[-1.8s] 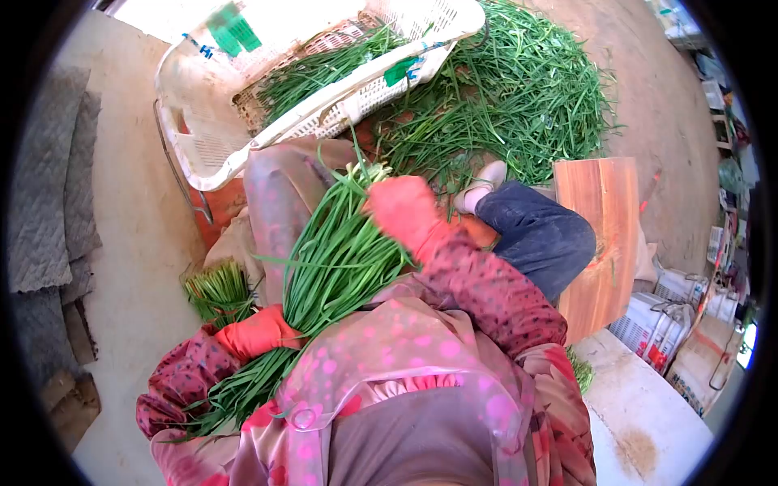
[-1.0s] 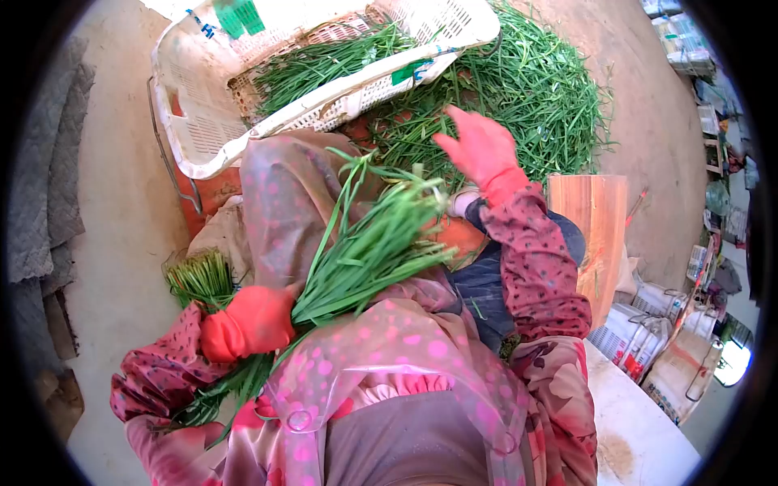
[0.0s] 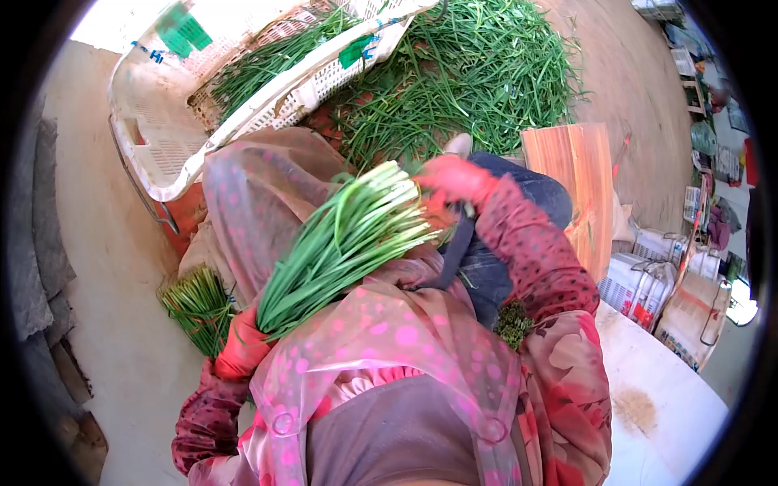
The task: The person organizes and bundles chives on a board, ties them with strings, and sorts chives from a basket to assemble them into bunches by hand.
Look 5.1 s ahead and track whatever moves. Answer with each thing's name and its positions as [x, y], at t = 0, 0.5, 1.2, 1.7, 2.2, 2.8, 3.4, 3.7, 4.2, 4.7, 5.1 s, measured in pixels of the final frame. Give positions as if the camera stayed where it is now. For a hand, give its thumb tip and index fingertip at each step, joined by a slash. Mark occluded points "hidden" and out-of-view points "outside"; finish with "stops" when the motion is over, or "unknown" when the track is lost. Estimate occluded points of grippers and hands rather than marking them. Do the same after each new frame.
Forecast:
bunch of green chives: [326, 258] [276, 242] [267, 243] [275, 248] [282, 246] [283, 241] [277, 242] [278, 238] [273, 238] [276, 241] [274, 250]
left hand: [290, 329]/[278, 287] [251, 322]/[250, 293] [251, 319]/[257, 293] [255, 319]/[257, 293] [251, 318]/[263, 290] [252, 321]/[260, 298] [257, 305]/[262, 289] [251, 306]/[259, 286] [251, 314]/[258, 294] [256, 318]/[261, 296] [261, 320]/[263, 297]
right hand: [420, 179]/[417, 185] [382, 178]/[369, 181] [350, 204]/[347, 188] [417, 134]/[412, 126] [351, 189]/[332, 167] [489, 119]/[484, 119] [413, 178]/[406, 175] [431, 114]/[423, 104] [349, 138]/[375, 129] [435, 102]/[437, 104] [355, 219]/[350, 192]

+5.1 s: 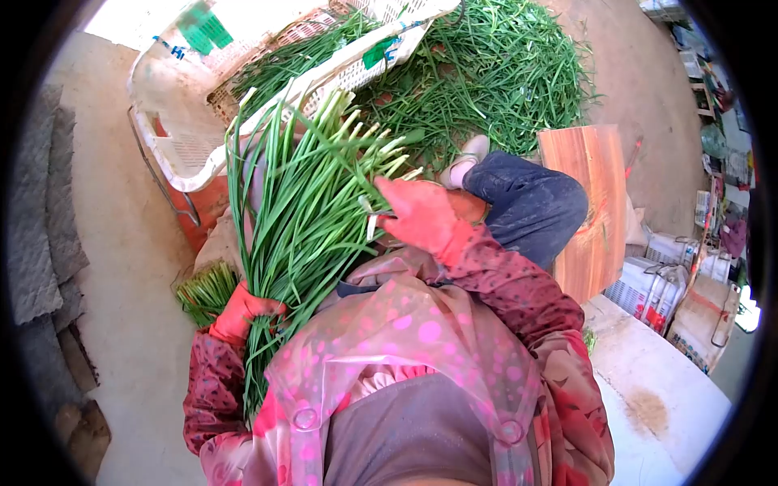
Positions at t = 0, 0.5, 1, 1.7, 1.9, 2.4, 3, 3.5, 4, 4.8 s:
bunch of green chives: [300, 241] [296, 245] [306, 238] [318, 183] [371, 152] [357, 235] [355, 231] [385, 238] [381, 231] [389, 234]
left hand: [284, 310]/[287, 288] [295, 312]/[299, 291] [291, 320]/[294, 298] [297, 248]/[309, 217] [297, 214]/[313, 158] [288, 334]/[296, 294] [320, 178]/[303, 90] [369, 241]/[379, 229] [375, 264]/[376, 228] [371, 265]/[378, 240]
right hand: [382, 211]/[377, 184] [378, 190]/[386, 179] [453, 156]/[458, 135] [380, 262]/[372, 266] [343, 208]/[335, 211] [382, 172]/[370, 173] [476, 153]/[463, 146] [462, 118]/[439, 122] [425, 176]/[416, 175] [432, 132]/[434, 110]

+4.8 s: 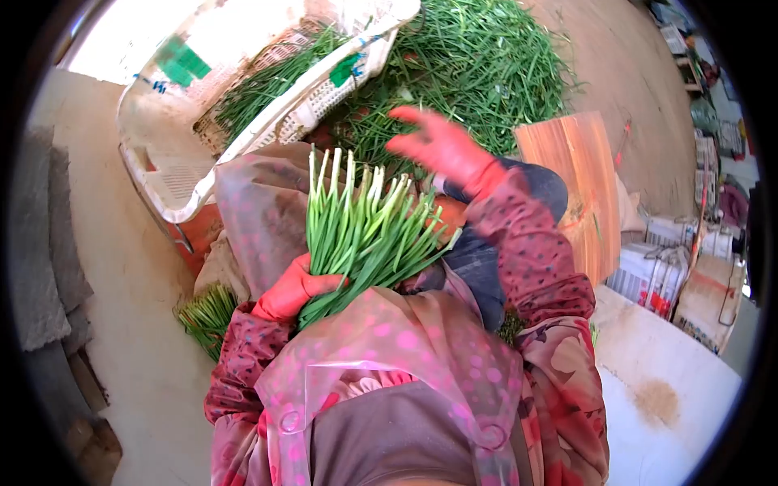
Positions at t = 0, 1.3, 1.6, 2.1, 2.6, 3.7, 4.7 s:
bunch of green chives: [360, 249] [361, 250] [355, 246] [358, 249] [356, 248] [354, 251] [325, 262]
left hand: [344, 280]/[351, 256] [335, 277]/[344, 261] [331, 278]/[338, 262] [330, 280]/[339, 263] [328, 278]/[337, 262] [325, 277]/[335, 259] [343, 192]/[352, 192]
right hand: [390, 146]/[395, 122] [397, 176]/[402, 175] [449, 185]/[451, 181] [463, 162]/[463, 153] [463, 147]/[460, 145] [586, 124]/[578, 115] [386, 157]/[377, 136]

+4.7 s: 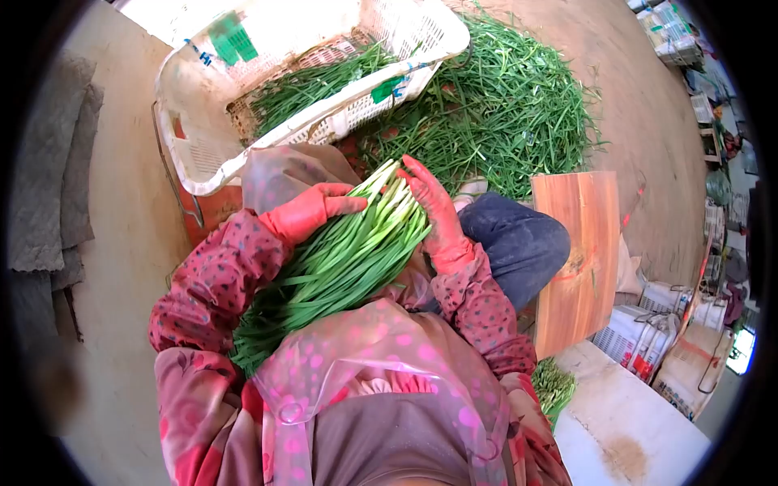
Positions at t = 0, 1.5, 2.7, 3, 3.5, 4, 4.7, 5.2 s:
bunch of green chives: [334, 265] [350, 264] [382, 279] [354, 257] [357, 252] [371, 252] [358, 253] [593, 99]
left hand: [366, 203]/[373, 205] [206, 139]/[226, 140] [460, 218]/[445, 210] [506, 78]/[499, 74] [338, 270]/[331, 259] [321, 259]/[316, 271] [477, 116]/[447, 88] [297, 143]/[294, 110]
right hand: [412, 180]/[406, 157] [476, 173]/[471, 166] [470, 169]/[467, 163] [471, 171]/[461, 166] [476, 169]/[472, 164] [473, 173]/[468, 168] [472, 180]/[467, 174] [696, 73]/[685, 61]

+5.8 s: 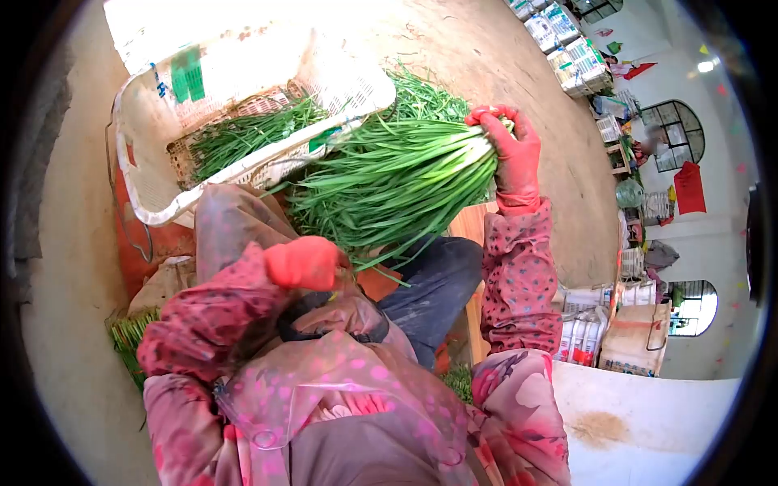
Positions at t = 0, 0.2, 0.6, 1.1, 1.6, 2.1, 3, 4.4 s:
bunch of green chives: [395, 180] [404, 199] [399, 224] [411, 204] [398, 152] [376, 264] [397, 283] [387, 288]
left hand: [347, 267]/[355, 247] [361, 187]/[358, 180] [397, 164]/[389, 164] [413, 222]/[379, 137] [384, 141]/[393, 98] [336, 201]/[371, 197] [355, 258]/[358, 273] [373, 230]/[369, 218]
right hand: [482, 114]/[485, 111] [473, 133]/[474, 128] [441, 156]/[442, 151] [429, 134]/[435, 130] [298, 58]/[326, 32] [407, 244]/[373, 219] [404, 332]/[401, 304] [399, 337]/[394, 308]

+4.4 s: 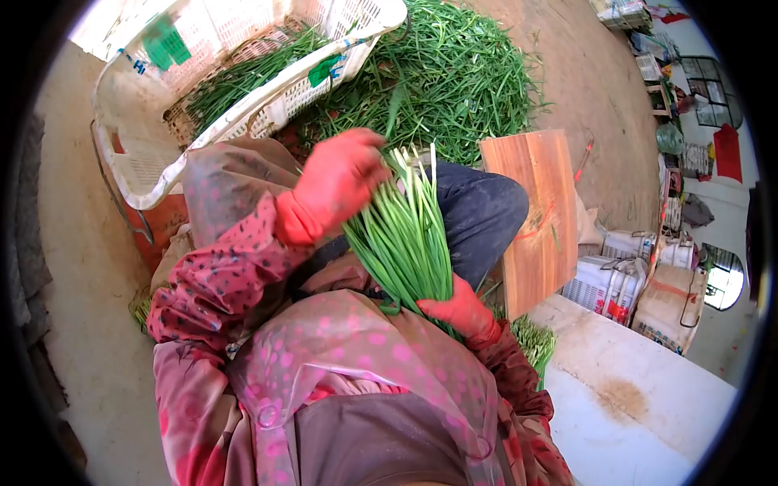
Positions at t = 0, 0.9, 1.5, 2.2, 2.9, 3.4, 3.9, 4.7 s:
bunch of green chives: [407, 243] [421, 239] [410, 240] [441, 227] [379, 191] [369, 190] [392, 180] [621, 231]
left hand: [383, 176]/[378, 162] [354, 197]/[367, 196] [370, 179]/[361, 174] [379, 161]/[375, 147] [354, 235]/[379, 191] [339, 190]/[351, 155] [354, 179]/[339, 123] [418, 223]/[417, 220]
right hand: [420, 304]/[416, 265] [431, 296]/[432, 263] [423, 302]/[424, 267] [445, 290]/[447, 252] [426, 266]/[428, 238] [403, 234]/[415, 180] [373, 242]/[370, 207] [604, 249]/[616, 235]

